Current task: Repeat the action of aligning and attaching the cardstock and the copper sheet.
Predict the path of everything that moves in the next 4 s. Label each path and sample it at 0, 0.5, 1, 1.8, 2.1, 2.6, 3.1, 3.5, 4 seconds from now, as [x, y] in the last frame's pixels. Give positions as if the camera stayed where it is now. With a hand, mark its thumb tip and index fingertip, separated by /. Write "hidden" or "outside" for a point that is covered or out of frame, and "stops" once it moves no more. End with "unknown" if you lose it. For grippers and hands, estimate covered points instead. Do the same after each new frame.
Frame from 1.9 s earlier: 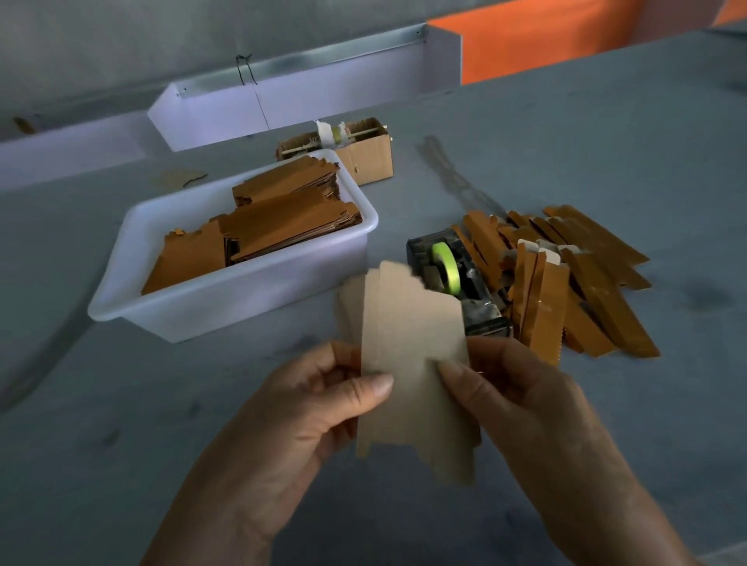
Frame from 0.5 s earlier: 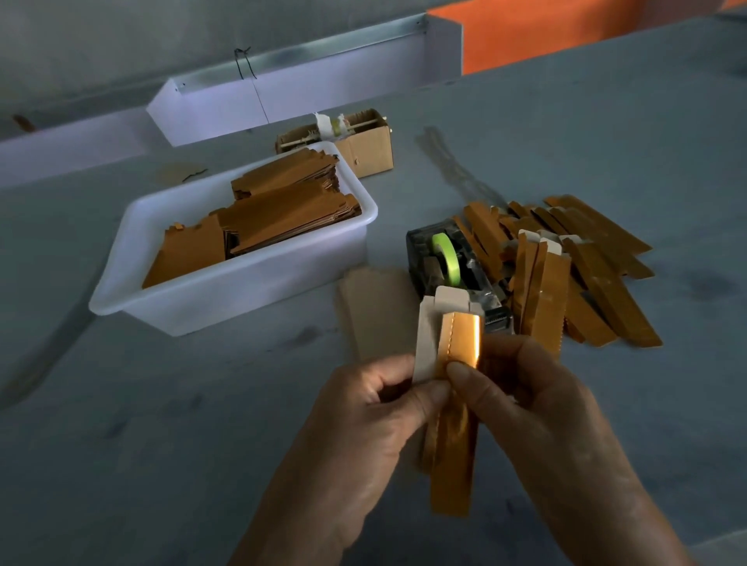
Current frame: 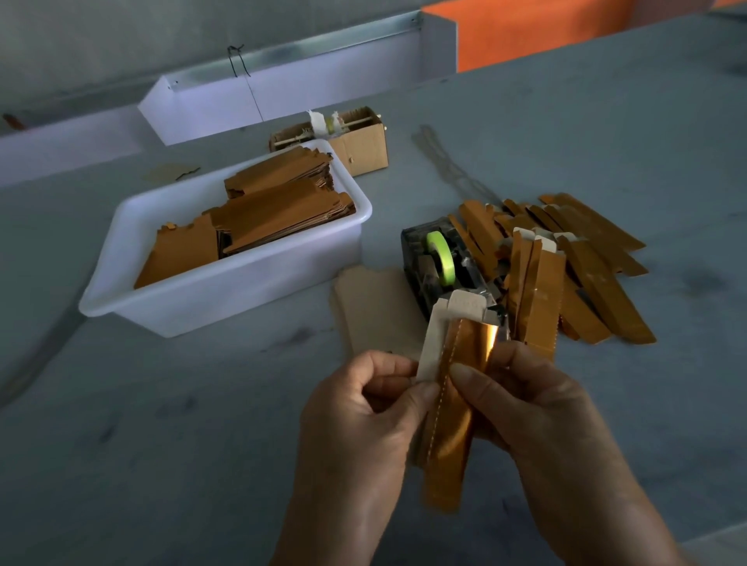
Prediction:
copper cardstock box blank: [453, 397] [458, 364] [442, 397] [447, 329] [453, 332] [453, 328] [470, 329] [471, 324] [462, 351]
left hand: [444, 378]/[435, 370] [444, 421]/[448, 399] [437, 386]/[446, 379] [433, 318]/[439, 325] [439, 318]/[448, 327] [439, 317]/[445, 326] [456, 314]/[459, 324] [459, 310]/[459, 317] [465, 324]/[460, 343]
right hand: [461, 377]/[444, 362] [449, 368]/[431, 368] [452, 356]/[433, 353] [467, 295]/[462, 305] [476, 292]/[461, 299] [481, 315]/[486, 330] [478, 331]/[482, 341] [501, 320]/[499, 326] [490, 359]/[455, 343]

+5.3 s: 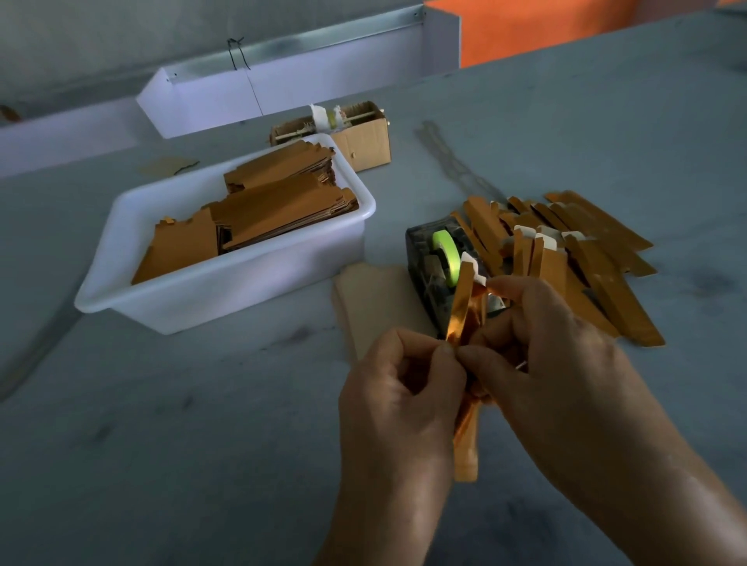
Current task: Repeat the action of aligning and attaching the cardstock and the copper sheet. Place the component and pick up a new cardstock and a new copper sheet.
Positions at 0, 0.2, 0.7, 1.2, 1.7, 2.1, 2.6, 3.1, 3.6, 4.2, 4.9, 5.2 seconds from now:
copper cardstock box blank: [467, 364] [465, 360] [468, 367] [550, 266] [510, 282] stops
copper cardstock box blank: [378, 306] [378, 306] [378, 306] [378, 306] [378, 308] [397, 362] [396, 355] [401, 346] [407, 368] [447, 397] [459, 370] [454, 384]
left hand: [453, 339]/[467, 366] [453, 347]/[462, 363] [448, 352]/[457, 358] [426, 356]/[405, 319] [388, 357]/[395, 364] [424, 405]/[432, 406] [420, 356]/[404, 341] [417, 360]/[410, 339] [418, 357]/[442, 361] [440, 372]/[445, 354] [446, 429]/[445, 392] [437, 393]/[439, 367]
right hand: [453, 338]/[475, 269] [441, 339]/[478, 268] [464, 356]/[447, 326] [553, 239]/[553, 244] [545, 284]/[539, 262] [427, 376]/[411, 376] [436, 395]/[420, 390] [405, 413]/[422, 318] [418, 388]/[436, 313] [464, 370]/[438, 350] [449, 375]/[432, 362] [443, 354]/[430, 355]

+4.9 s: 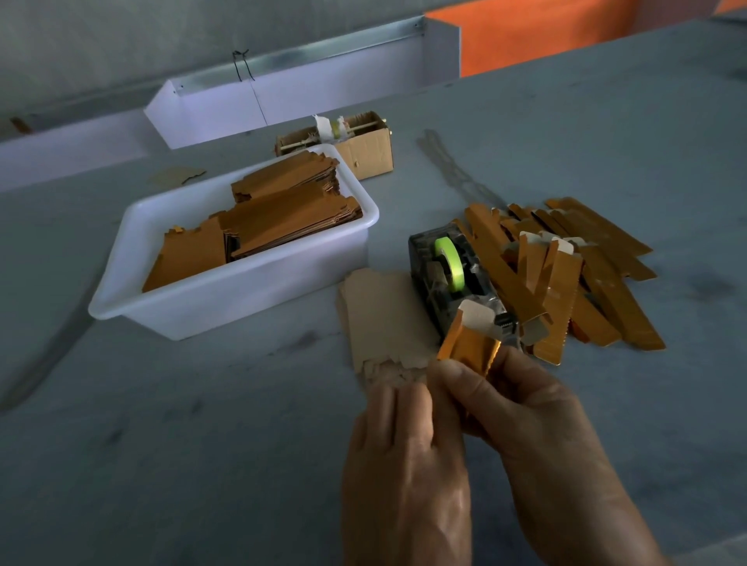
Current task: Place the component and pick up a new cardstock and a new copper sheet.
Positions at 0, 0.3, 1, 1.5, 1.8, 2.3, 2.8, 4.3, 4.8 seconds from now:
copper cardstock box blank: [460, 371] [454, 385] [409, 347] [465, 324] [466, 324] [448, 320] [483, 326] [474, 376] [475, 378]
left hand: [450, 431]/[448, 395] [441, 397]/[442, 371] [392, 336]/[406, 352] [451, 315]/[460, 325] [452, 318]/[462, 325] [435, 316]/[443, 321] [469, 311]/[465, 315] [477, 361]/[493, 366] [467, 350]/[482, 371]
right hand: [452, 378]/[435, 365] [445, 358]/[433, 359] [508, 296]/[503, 306] [472, 308]/[473, 317] [474, 304]/[470, 315] [491, 333]/[492, 344] [485, 337]/[488, 349] [468, 353]/[490, 326] [460, 359]/[488, 334]

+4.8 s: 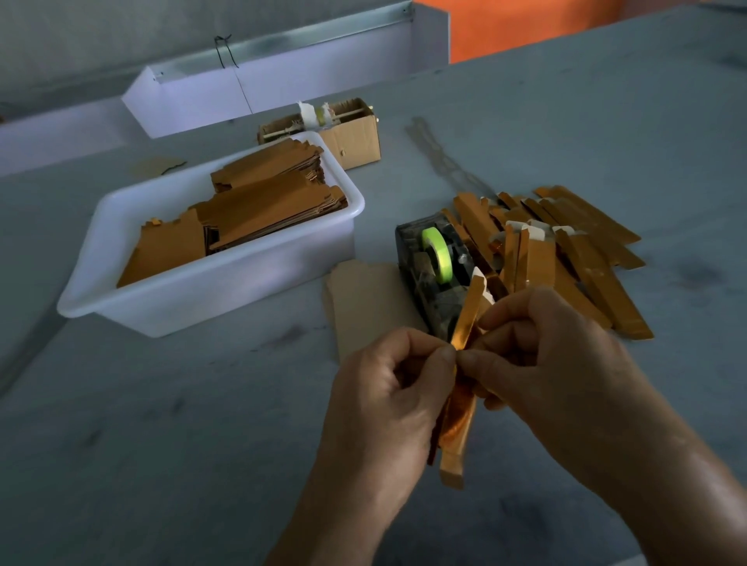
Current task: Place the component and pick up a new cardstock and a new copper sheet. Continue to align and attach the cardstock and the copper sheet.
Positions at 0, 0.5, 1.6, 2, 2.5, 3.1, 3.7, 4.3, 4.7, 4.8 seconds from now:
copper cardstock box blank: [461, 373] [459, 368] [525, 265] [547, 285] stops
copper cardstock box blank: [370, 303] [370, 303] [378, 315] [356, 303] [413, 354] [412, 355] [441, 385] [454, 398] [463, 370] [469, 363]
left hand: [454, 343]/[470, 365] [449, 346]/[454, 362] [366, 321]/[335, 325] [362, 332]/[347, 344] [433, 366]/[429, 330] [449, 359]/[438, 352] [450, 353]/[462, 381] [447, 370]/[437, 361] [429, 390]/[442, 368] [423, 400]/[434, 362]
right hand: [448, 352]/[476, 326] [427, 362]/[481, 318] [547, 269]/[554, 255] [542, 274]/[527, 252] [458, 385]/[435, 366] [434, 361]/[443, 349] [464, 349]/[477, 321] [458, 366]/[436, 350] [467, 366]/[437, 346] [468, 361]/[439, 349]

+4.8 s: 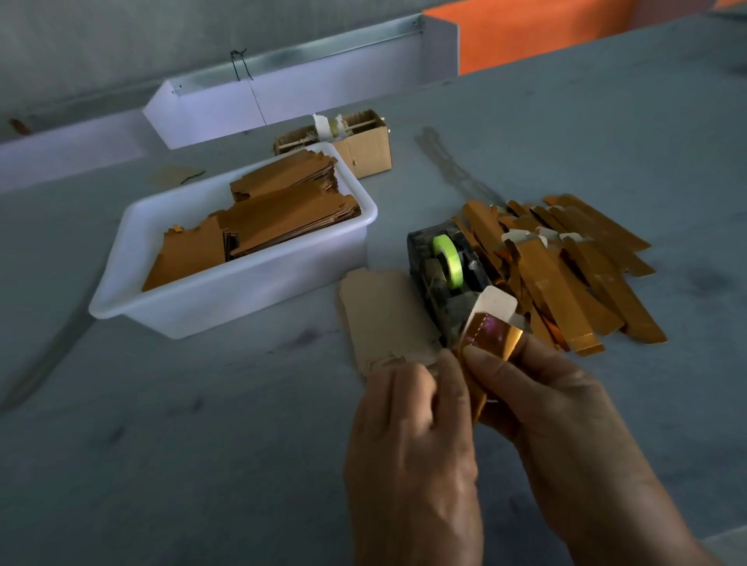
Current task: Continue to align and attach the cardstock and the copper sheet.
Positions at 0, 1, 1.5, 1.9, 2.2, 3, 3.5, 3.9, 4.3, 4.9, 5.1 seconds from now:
copper cardstock box blank: [480, 364] [446, 388] [442, 333] [467, 324] [446, 326] [488, 318] [477, 347] [477, 363] [481, 368] [483, 377] [472, 365]
left hand: [435, 400]/[445, 364] [430, 376]/[440, 387] [421, 324]/[428, 344] [452, 312]/[458, 327] [428, 320]/[438, 335] [479, 297]/[476, 305] [472, 327]/[476, 338] [481, 340]/[488, 350] [483, 347]/[494, 355] [478, 348]/[484, 370] [466, 343]/[467, 360]
right hand: [478, 362]/[451, 351] [489, 318]/[463, 349] [480, 298]/[478, 310] [467, 300]/[473, 309] [493, 311]/[494, 322] [482, 335]/[485, 344] [520, 363]/[493, 351] [498, 362]/[470, 294] [469, 349]/[491, 280] [467, 352]/[487, 284] [458, 366]/[495, 302]

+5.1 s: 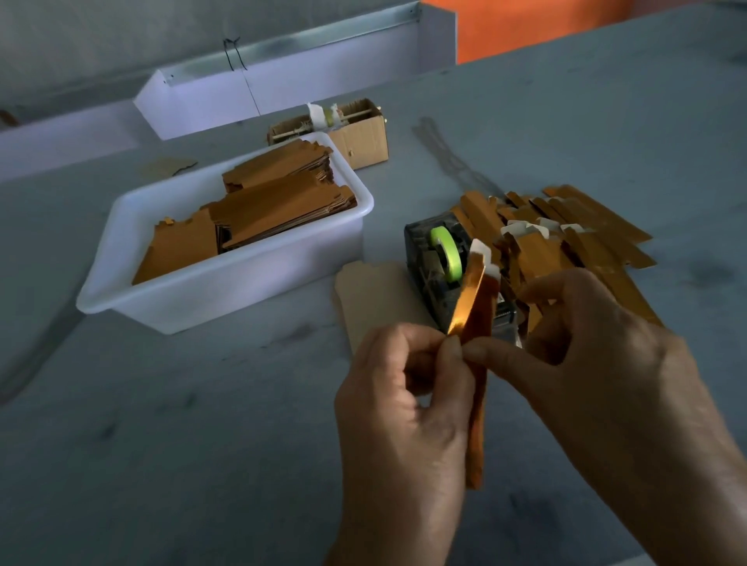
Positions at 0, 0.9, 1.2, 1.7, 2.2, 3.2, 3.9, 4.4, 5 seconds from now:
copper cardstock box blank: [473, 359] [552, 287] [525, 289] stops
copper cardstock box blank: [378, 301] [386, 313] [390, 318] [383, 311] [399, 358] [421, 377] [454, 375] [465, 360] [420, 375]
left hand: [465, 336]/[467, 353] [385, 318]/[347, 316] [362, 323]/[348, 341] [352, 332]/[360, 334] [416, 351]/[402, 328] [433, 362]/[447, 358] [432, 362]/[441, 351] [444, 437]/[454, 394] [431, 381]/[422, 386]
right hand: [457, 360]/[495, 294] [574, 241]/[581, 211] [562, 268]/[556, 244] [474, 317]/[454, 297] [432, 362]/[433, 341] [440, 347]/[448, 323] [450, 344]/[443, 338] [443, 363]/[441, 351] [491, 317]/[466, 317]

